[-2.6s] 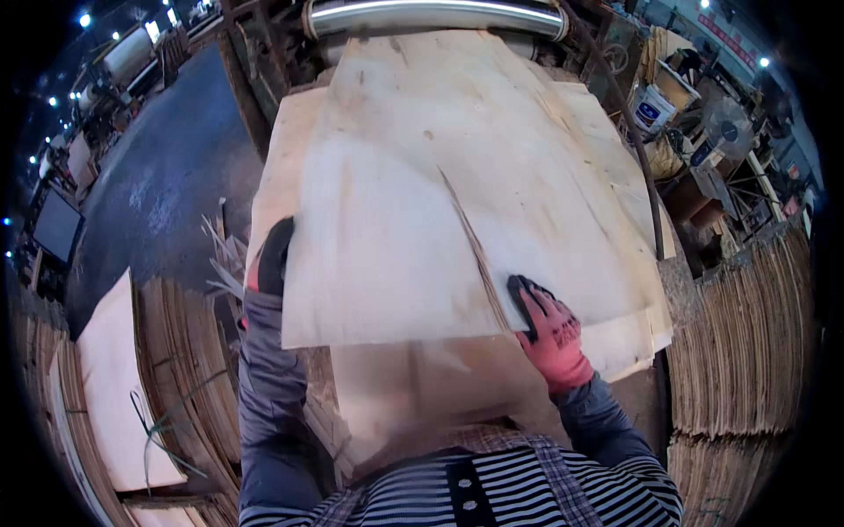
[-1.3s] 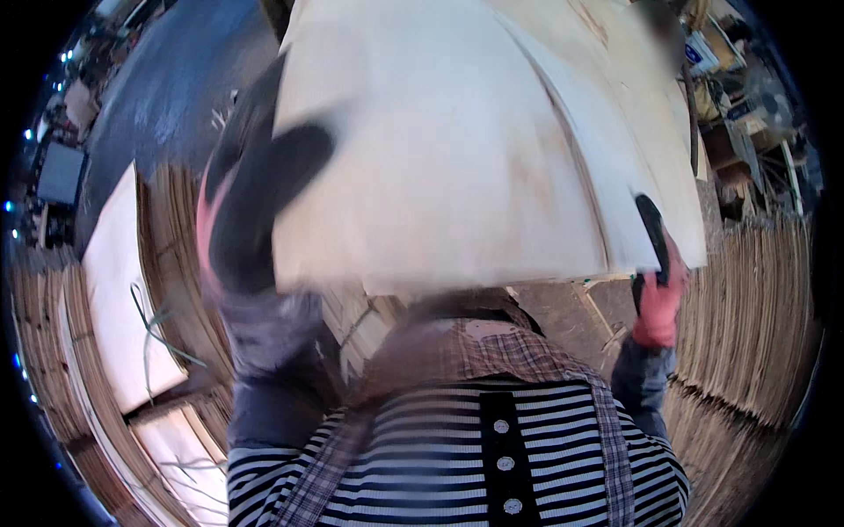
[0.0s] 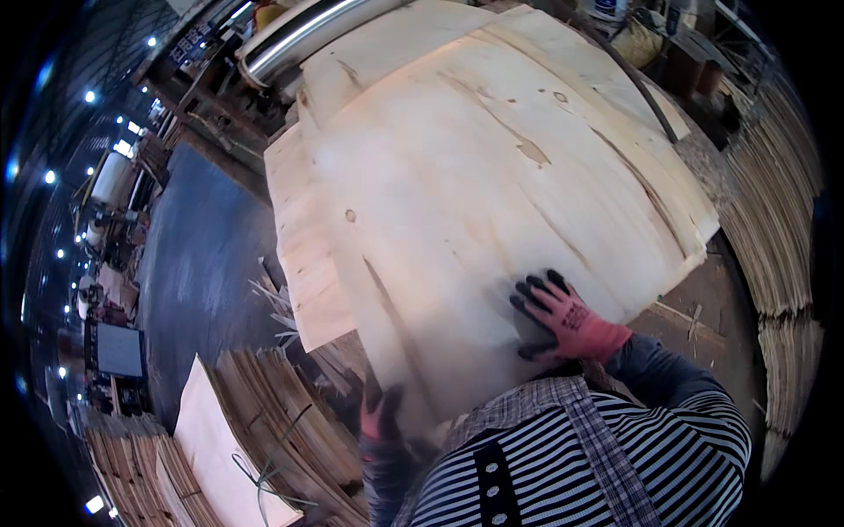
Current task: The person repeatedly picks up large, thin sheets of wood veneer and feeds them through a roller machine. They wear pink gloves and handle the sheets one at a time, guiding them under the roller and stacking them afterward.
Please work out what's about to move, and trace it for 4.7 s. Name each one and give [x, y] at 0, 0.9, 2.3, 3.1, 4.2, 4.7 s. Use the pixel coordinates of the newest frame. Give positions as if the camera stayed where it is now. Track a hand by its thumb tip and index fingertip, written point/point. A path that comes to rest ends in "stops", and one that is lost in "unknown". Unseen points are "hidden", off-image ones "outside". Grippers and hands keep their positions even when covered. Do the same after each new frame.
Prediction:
veneer sheet with brown streaks: [488, 211] [462, 150] hidden hidden hidden hidden
veneer sheet with small knots: hidden [498, 330] [480, 237] [425, 107] hidden hidden
tan veneer sheet: hidden hidden hidden [508, 278] [475, 236] [437, 179]
left hand: [400, 389]/[385, 362] [347, 332]/[331, 312] [463, 433]/[423, 375] [391, 346]/[366, 334] [401, 361]/[386, 336] [390, 369]/[371, 348]
right hand: [537, 345]/[522, 300] [542, 270]/[528, 229] [636, 342]/[635, 312] [501, 201]/[475, 183] [542, 340]/[526, 293] [568, 301]/[558, 260]

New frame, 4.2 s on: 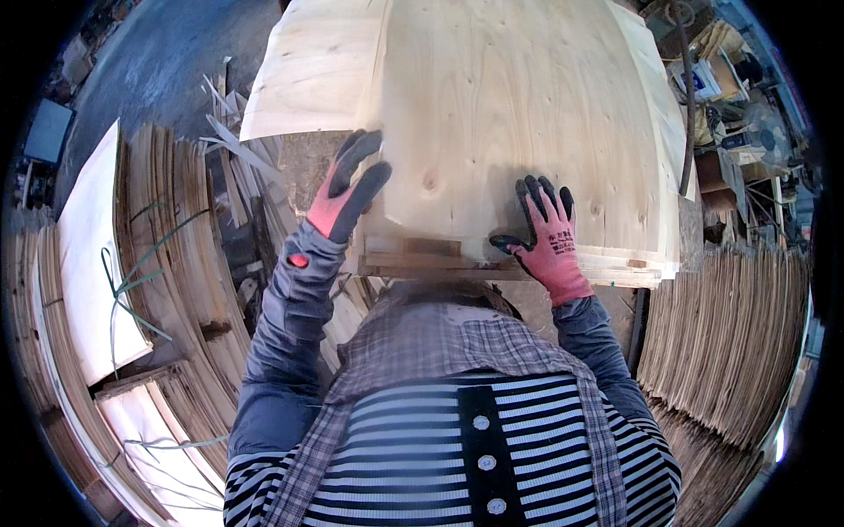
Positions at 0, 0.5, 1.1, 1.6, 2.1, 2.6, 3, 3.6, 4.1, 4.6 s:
tan veneer sheet: [514, 112] [520, 44] outside hidden hidden hidden hidden hidden hidden hidden
pale veneer sheet with few knots: hidden [474, 239] [474, 239] [524, 84] [536, 99] outside outside outside hidden hidden
whitish veneer sheet with notched edge: hidden hidden hidden hidden hidden [507, 165] [507, 165] [554, 64] [582, 69] outside
left hand: [380, 173]/[374, 140] [351, 181]/[346, 146] [368, 210]/[349, 187] [386, 186]/[377, 150] [376, 202]/[377, 173] [387, 239]/[368, 194] [380, 209]/[361, 201] [399, 201]/[404, 182] [335, 228]/[340, 207] [369, 234]/[334, 197]
right hand: [511, 247]/[528, 191] [568, 222]/[586, 180] [532, 57]/[547, 36] [519, 281]/[530, 225] [521, 259]/[532, 205] [596, 152]/[604, 113] [530, 62]/[536, 38] [523, 281]/[544, 228] [574, 319]/[594, 272] [542, 116]/[551, 85]

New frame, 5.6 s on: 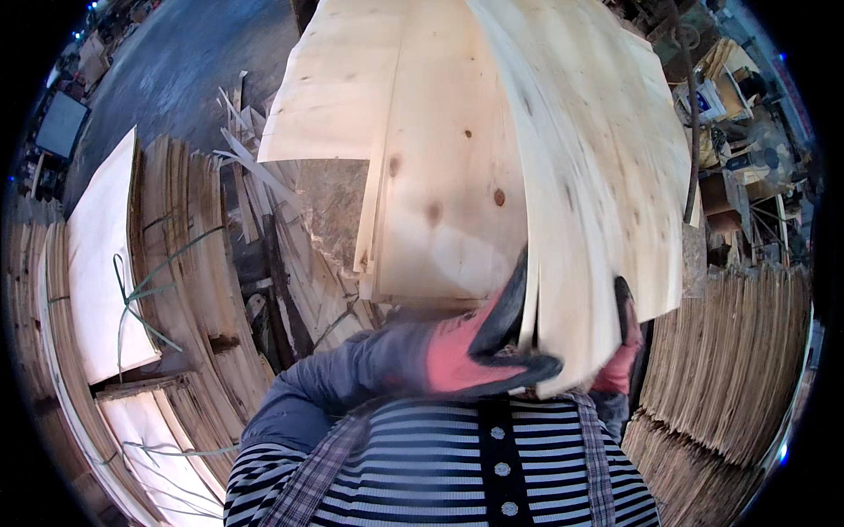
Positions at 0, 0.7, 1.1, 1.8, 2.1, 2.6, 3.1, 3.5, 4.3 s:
densely knotted veneer sheet: [580, 178] [550, 57] [555, 14] hidden hidden hidden hidden hidden hidden
whitish veneer sheet with brown knots: [448, 158] [448, 158] [448, 158] [554, 142] [550, 158] [523, 151] [588, 47] [577, 12] outside
notched veneer sheet with dark knots: hidden hidden hidden hidden hidden hidden [508, 202] [508, 202] [577, 136]
left hand: [525, 342]/[509, 246] [407, 258]/[373, 216] [390, 229]/[374, 190] [416, 196]/[405, 158] [407, 187]/[419, 148] [397, 185]/[412, 161] [392, 203]/[378, 177] [420, 233]/[391, 191] [417, 167]/[392, 144]
right hand: [612, 323]/[622, 299] [547, 197]/[556, 156] [522, 83]/[533, 60] [511, 316]/[533, 265] [514, 312]/[532, 261] [543, 310]/[556, 268] [606, 191]/[621, 159] [544, 111]/[554, 87] [520, 304]/[554, 258]

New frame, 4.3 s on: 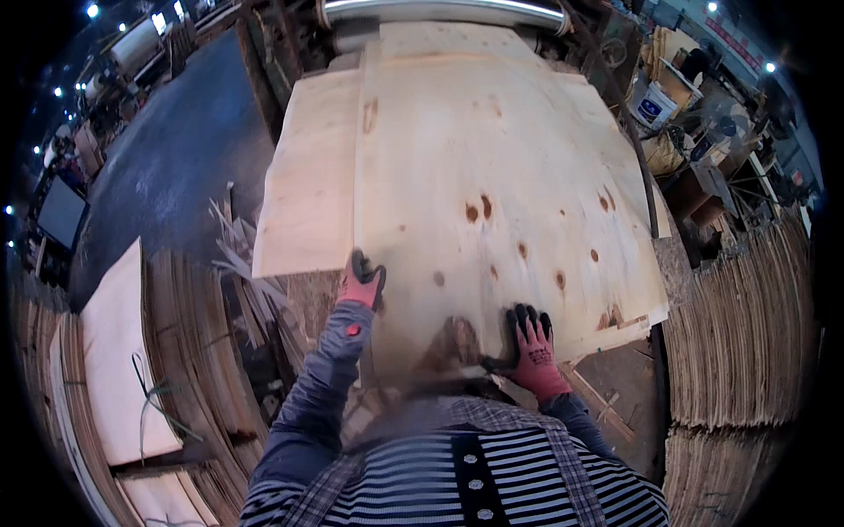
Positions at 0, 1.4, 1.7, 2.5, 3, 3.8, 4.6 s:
notched veneer sheet with dark knots: [494, 211] [482, 130] [473, 91] hidden hidden hidden hidden
pale veneer sheet with rounded notches: hidden [481, 312] [481, 312] [472, 234] [475, 201] [451, 58] hidden
left hand: [379, 269]/[356, 252] [374, 356]/[348, 331] [365, 345]/[350, 329] [358, 297]/[390, 283] [375, 324]/[370, 310] [370, 323]/[369, 318] [380, 350]/[352, 321]
right hand: [496, 367]/[518, 318] [479, 245]/[499, 216] [470, 169]/[493, 151] [503, 376]/[516, 316] [523, 350]/[525, 315] [462, 233]/[465, 198] [545, 342]/[545, 311]

